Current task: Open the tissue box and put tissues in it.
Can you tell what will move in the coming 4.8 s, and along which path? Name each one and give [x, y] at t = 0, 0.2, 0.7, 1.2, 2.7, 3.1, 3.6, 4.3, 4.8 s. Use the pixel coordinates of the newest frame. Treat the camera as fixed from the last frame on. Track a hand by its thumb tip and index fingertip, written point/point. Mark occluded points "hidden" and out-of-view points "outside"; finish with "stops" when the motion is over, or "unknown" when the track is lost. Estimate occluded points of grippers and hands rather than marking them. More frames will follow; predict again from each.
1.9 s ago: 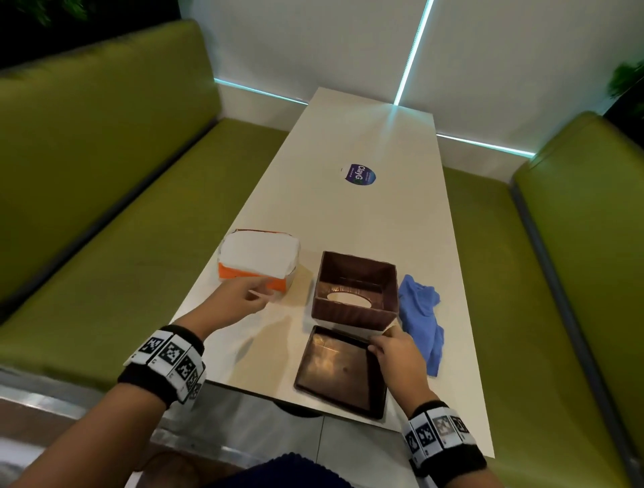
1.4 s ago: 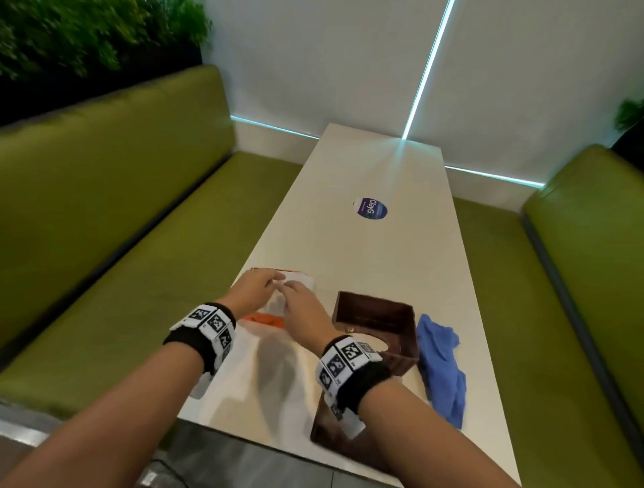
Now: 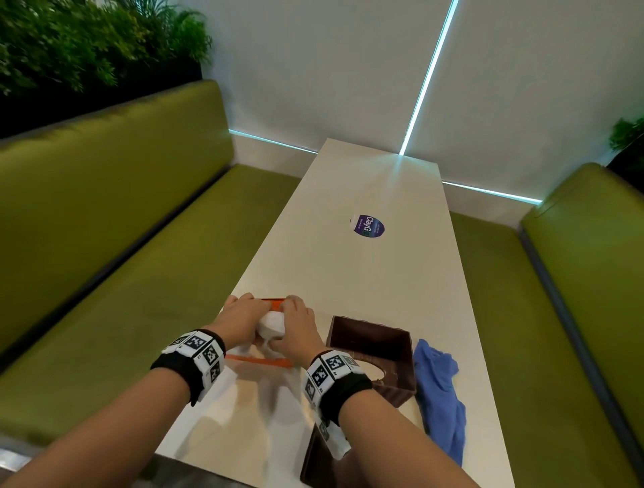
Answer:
stack of white tissues: [271, 324] [269, 328] [270, 317] [265, 283] [383, 331] [382, 355] [381, 358] [352, 363] [359, 361]
left hand: [258, 335]/[272, 316] [257, 340]/[272, 318] [262, 332]/[259, 307] [259, 278]/[243, 244] [367, 306]/[337, 291] [353, 348]/[355, 330] [354, 358]/[351, 334] [261, 318]/[272, 311] [240, 341]/[245, 341]
right hand: [272, 340]/[280, 310] [271, 341]/[281, 310] [276, 334]/[285, 318] [282, 293]/[301, 272] [388, 318]/[400, 316] [386, 355]/[401, 352] [379, 357]/[400, 345] [363, 344]/[369, 328] [285, 346]/[292, 341]

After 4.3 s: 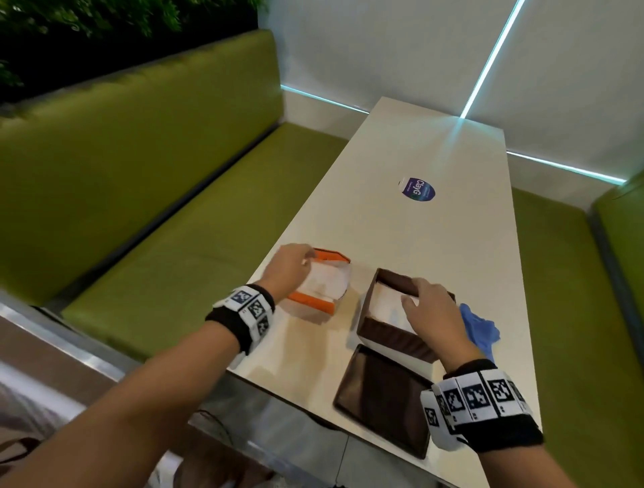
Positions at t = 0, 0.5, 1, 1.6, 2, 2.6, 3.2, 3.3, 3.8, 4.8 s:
stack of white tissues: [322, 281] [322, 281] [322, 281] [314, 277] [312, 272] [317, 262] [326, 233] [332, 229] [371, 241] [423, 305]
left hand: [307, 261]/[317, 256] [285, 281]/[289, 282] [262, 277]/[268, 279] [297, 281]/[310, 259] [296, 282]/[309, 258] [303, 276]/[304, 258] [314, 231]/[301, 208] [316, 215]/[305, 204] [350, 212]/[352, 217] [392, 288]/[393, 279]
right hand: [405, 296]/[411, 283] [327, 289]/[334, 287] [333, 279]/[335, 279] [310, 293]/[323, 268] [310, 291]/[318, 280] [315, 275]/[327, 258] [333, 236]/[351, 227] [348, 230]/[358, 223] [402, 230]/[392, 232] [438, 303]/[450, 305]

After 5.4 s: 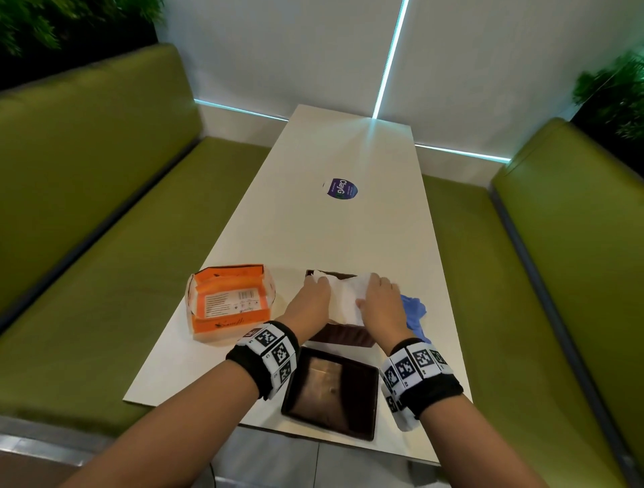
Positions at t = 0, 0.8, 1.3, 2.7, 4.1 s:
dark brown tissue box lid: [331, 392] [331, 392] [331, 392] [331, 401] [345, 293]
left hand: [311, 301]/[322, 288] [304, 307]/[314, 298] [305, 306]/[309, 302] [294, 442]/[292, 427] [329, 285]/[304, 263]
right hand: [360, 297]/[371, 283] [369, 319]/[362, 305] [371, 321]/[371, 318] [367, 470]/[367, 441] [359, 286]/[389, 278]

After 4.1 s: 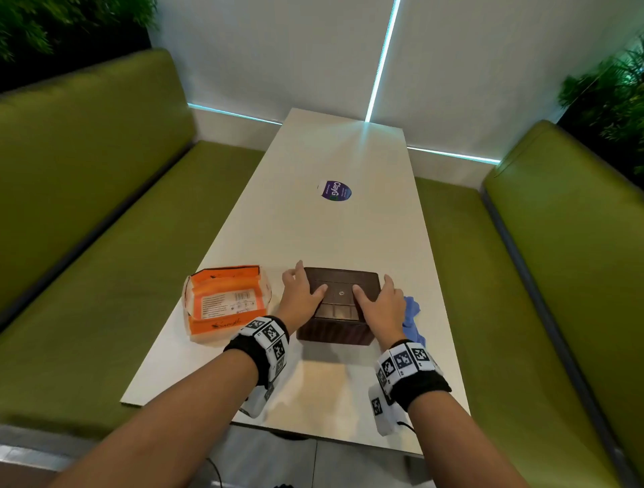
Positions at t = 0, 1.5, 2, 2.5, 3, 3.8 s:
brown woven tissue box: [339, 308] [331, 305] [332, 299] [338, 336] [331, 312] [327, 301]
dark brown tissue box lid: [340, 293] [331, 293] [335, 300] [315, 364] hidden hidden
stack of white tissues: hidden hidden hidden [350, 298] [332, 297] [327, 289]
left hand: [324, 285]/[300, 263] [318, 281]/[309, 276] [314, 275]/[285, 246] [332, 372]/[349, 308] [309, 357]/[305, 293] [304, 317]/[299, 288]
right hand: [354, 285]/[383, 277] [358, 285]/[356, 280] [372, 275]/[353, 281] [399, 293]/[347, 320] [364, 304]/[358, 293] [354, 292]/[356, 281]

